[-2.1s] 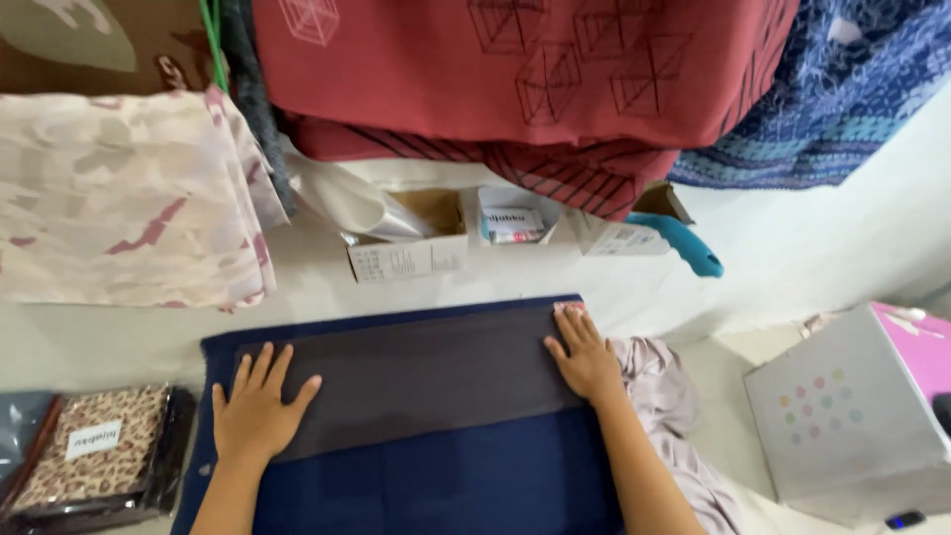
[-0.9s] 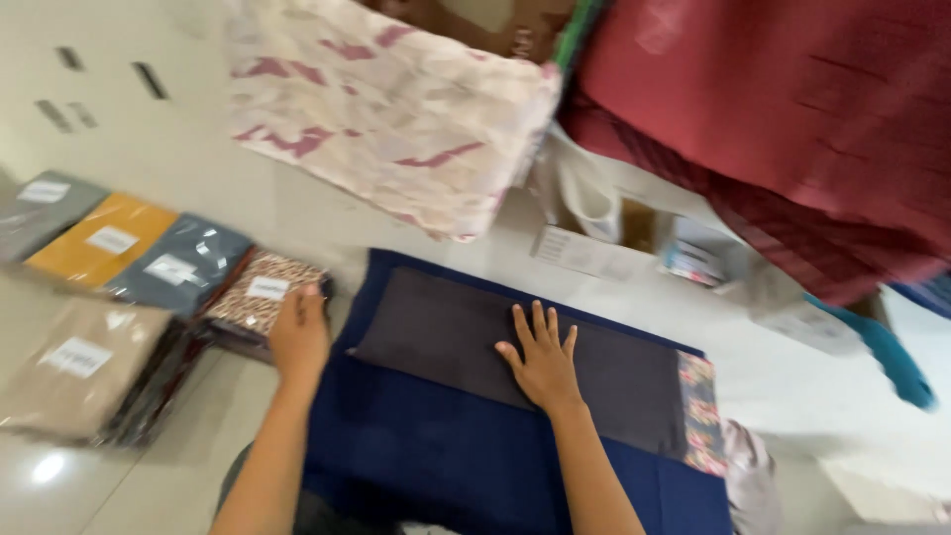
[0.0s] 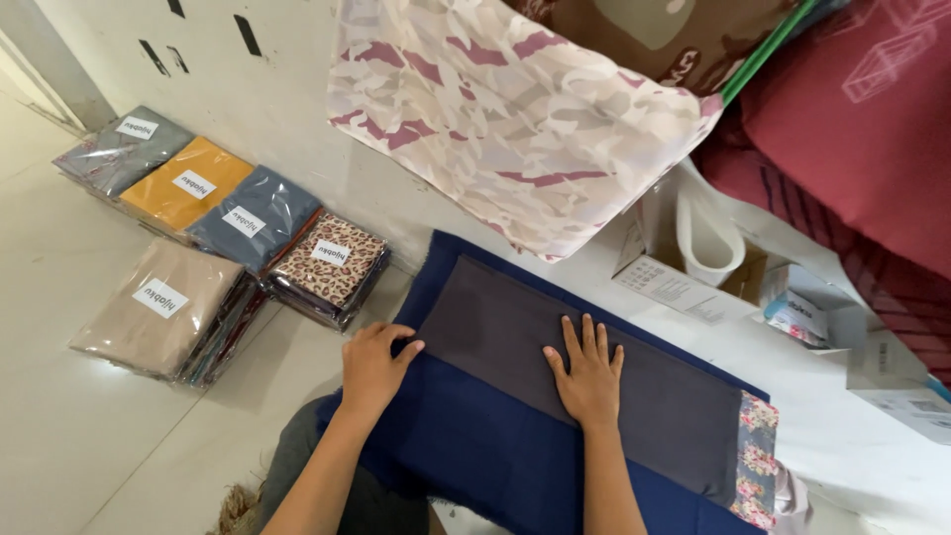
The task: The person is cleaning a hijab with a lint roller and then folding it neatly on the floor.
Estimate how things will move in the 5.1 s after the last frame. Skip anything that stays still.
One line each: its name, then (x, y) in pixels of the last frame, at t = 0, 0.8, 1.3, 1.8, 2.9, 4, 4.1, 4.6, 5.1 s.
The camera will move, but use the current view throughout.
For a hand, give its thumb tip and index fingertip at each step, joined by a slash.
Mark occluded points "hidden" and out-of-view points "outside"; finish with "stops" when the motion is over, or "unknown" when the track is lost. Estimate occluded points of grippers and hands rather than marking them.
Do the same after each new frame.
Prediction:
dark gray hijab with floral trim: (582, 374) (582, 374) (582, 374) (582, 374) (578, 381) (659, 432) (650, 422) (645, 418) (673, 426)
left hand: (418, 344)/(412, 337) (406, 330)/(405, 323) (413, 326)/(411, 311) (504, 345)/(501, 309) (437, 301)/(442, 296) (754, 467)/(731, 463) (758, 474)/(733, 471) (743, 447)/(736, 455) (648, 421)/(655, 388)
right hand: (546, 346)/(563, 321) (542, 351)/(560, 326) (539, 351)/(558, 323) (578, 382)/(599, 351) (549, 428)/(579, 342) (762, 472)/(714, 432) (751, 471)/(707, 436) (735, 453)/(726, 442) (751, 476)/(765, 441)

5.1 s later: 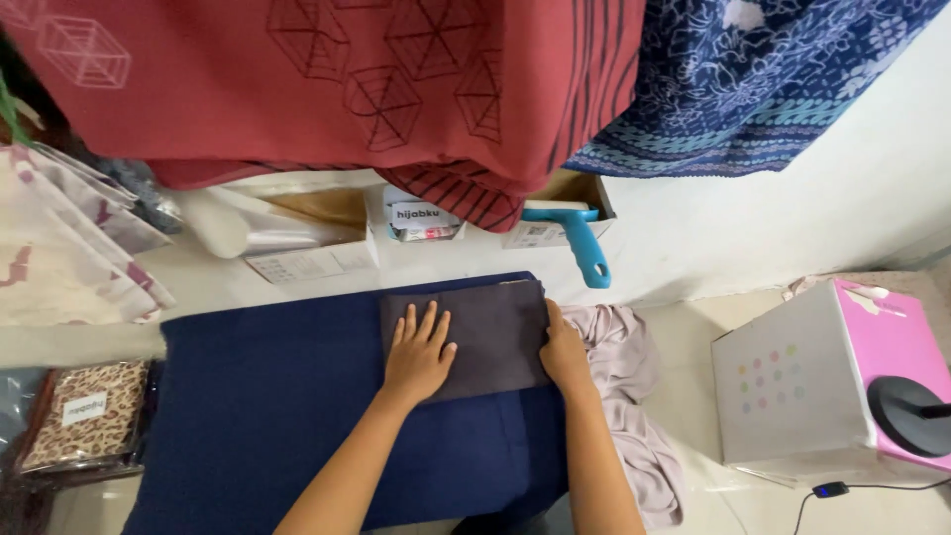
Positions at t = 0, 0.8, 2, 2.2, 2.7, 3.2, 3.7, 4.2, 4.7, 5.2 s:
dark gray hijab with floral trim: (468, 339) (457, 343) (395, 464) (375, 460) (380, 408) (395, 418) (380, 374) (375, 356) (374, 365) (390, 379)
left hand: (451, 347)/(446, 317) (433, 371)/(414, 337) (321, 361)/(344, 392) (285, 351)/(313, 366) (369, 503)/(368, 488) (353, 510)/(396, 466) (327, 387)/(347, 393) (329, 349)/(322, 352) (341, 353)/(311, 360) (363, 401)/(338, 368)
right hand: (549, 334)/(545, 300) (496, 324)/(517, 294) (497, 375)/(503, 295) (456, 355)/(446, 302) (463, 477)/(440, 451) (474, 484)/(429, 448) (426, 353)/(438, 364) (411, 310)/(422, 312) (401, 318)/(427, 318) (434, 374)/(443, 342)

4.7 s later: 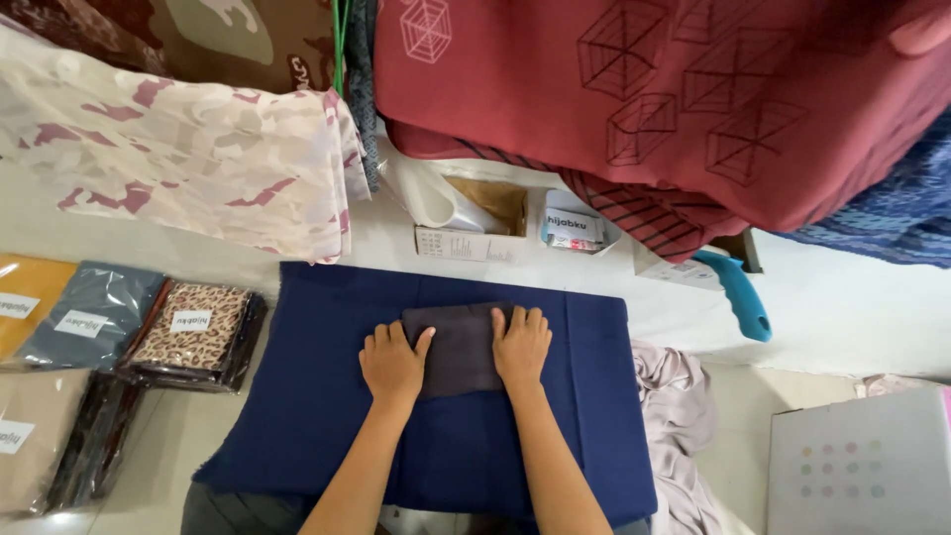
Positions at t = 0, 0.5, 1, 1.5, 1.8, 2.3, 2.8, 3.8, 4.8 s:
dark gray hijab with floral trim: (458, 349) (486, 370) (498, 412) (493, 394) (493, 386) (509, 381) (507, 384) (548, 451) (595, 411)
left hand: (431, 330)/(400, 329) (460, 385)/(441, 347) (461, 440)/(468, 434) (474, 415)/(469, 393) (478, 376)/(458, 382) (480, 358)/(457, 357) (497, 374)/(468, 370) (523, 369)/(527, 386) (440, 225)/(425, 231)
right hand: (494, 311)/(514, 317) (525, 376)/(541, 347) (544, 445)/(531, 426) (523, 397)/(522, 406) (521, 362)/(527, 371) (528, 346)/(539, 347) (526, 364)/(541, 348) (533, 453)/(510, 419) (584, 416)/(571, 382)

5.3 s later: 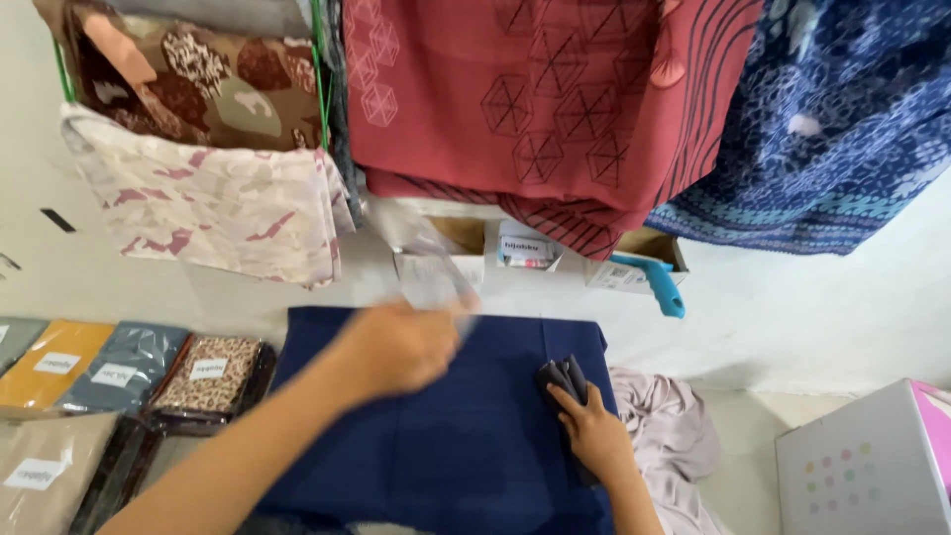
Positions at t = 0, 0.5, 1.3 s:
dark gray hijab with floral trim: (574, 413) (579, 407) (521, 409)
clear plastic bag: (423, 267) (437, 406) (418, 407)
left hand: (447, 340)/(462, 316) (414, 452)/(418, 448) (410, 418)/(409, 386)
right hand: (566, 418)/(552, 387) (569, 410)/(557, 384) (523, 428)/(500, 418)

